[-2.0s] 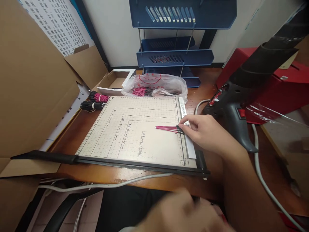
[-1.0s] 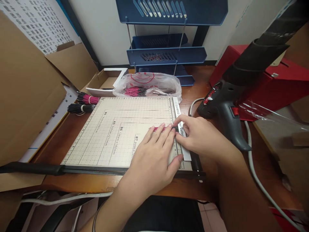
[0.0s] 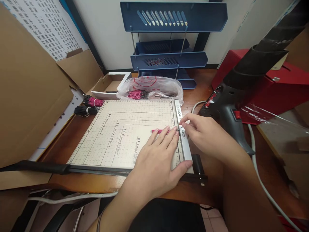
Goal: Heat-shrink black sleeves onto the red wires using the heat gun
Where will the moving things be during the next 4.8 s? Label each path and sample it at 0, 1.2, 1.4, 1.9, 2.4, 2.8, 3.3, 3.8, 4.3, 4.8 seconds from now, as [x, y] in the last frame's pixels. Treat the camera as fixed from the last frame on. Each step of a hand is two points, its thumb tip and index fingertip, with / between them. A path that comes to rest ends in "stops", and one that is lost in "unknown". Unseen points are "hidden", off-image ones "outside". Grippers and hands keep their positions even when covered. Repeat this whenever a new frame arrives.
bunch of red wires with black sleeves: [164, 131] [168, 132] [175, 133] [176, 133] [169, 132] [170, 132] [164, 132] stops
left hand: [192, 162]/[180, 133] [176, 141]/[178, 133] [174, 133]/[172, 133] [175, 134]/[173, 133] [183, 151]/[168, 128] [189, 161]/[170, 129] [190, 162]/[175, 130] [193, 161]/[174, 129] [195, 156]/[176, 126] [196, 155]/[177, 125]
right hand: [185, 124]/[181, 127] [184, 128]/[179, 130] [183, 128]/[178, 129] [183, 127]/[178, 130] [178, 129]/[176, 131] [182, 130]/[178, 131] [183, 126]/[180, 128] [182, 128]/[180, 128] [183, 124]/[180, 125] [183, 122]/[181, 125]

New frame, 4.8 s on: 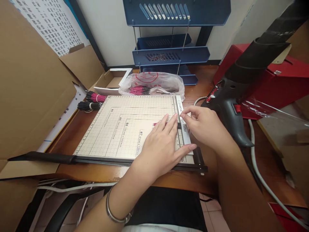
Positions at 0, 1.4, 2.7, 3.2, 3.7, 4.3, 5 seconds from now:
bunch of red wires with black sleeves: [167, 126] [166, 124] [171, 127] [160, 125] [161, 125] stops
left hand: [197, 146]/[178, 119] [200, 148]/[178, 118] [190, 143]/[170, 116] [156, 135]/[157, 118] [155, 132]/[154, 112] [162, 125]/[162, 126] [156, 134]/[161, 124]
right hand: [184, 116]/[182, 119] [184, 119]/[180, 121] [188, 113]/[184, 113] [161, 138]/[168, 120] [163, 137]/[171, 120] [163, 138]/[172, 121] [163, 138]/[168, 123]

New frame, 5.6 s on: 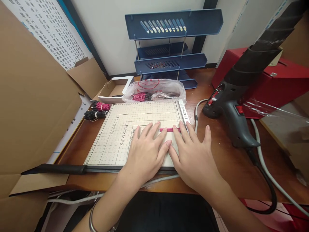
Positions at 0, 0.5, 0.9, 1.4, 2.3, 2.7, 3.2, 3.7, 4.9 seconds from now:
bunch of red wires with black sleeves: [169, 130] [170, 130] [171, 130] [168, 129] [168, 130] [171, 130] [173, 129] [175, 130] [176, 130]
left hand: [168, 140]/[167, 130] [170, 141]/[166, 126] [182, 145]/[168, 123] [173, 141]/[157, 124] [175, 142]/[160, 123] [185, 146]/[171, 123] [187, 148]/[173, 125] [189, 148]/[173, 125] unknown
right hand: [171, 142]/[173, 126] [172, 143]/[174, 127] [172, 143]/[173, 127] [174, 142]/[174, 127] [173, 143]/[173, 126] [172, 143]/[173, 127] [172, 142]/[173, 127] [194, 133]/[193, 112] [188, 133]/[184, 129]

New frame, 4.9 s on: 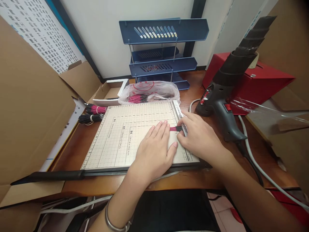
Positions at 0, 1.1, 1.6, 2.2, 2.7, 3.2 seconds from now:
right hand: [183, 131]/[179, 128] [177, 123]/[177, 115] [178, 122]/[175, 107] [181, 132]/[176, 107] [176, 127]/[174, 111] [183, 131]/[176, 108]

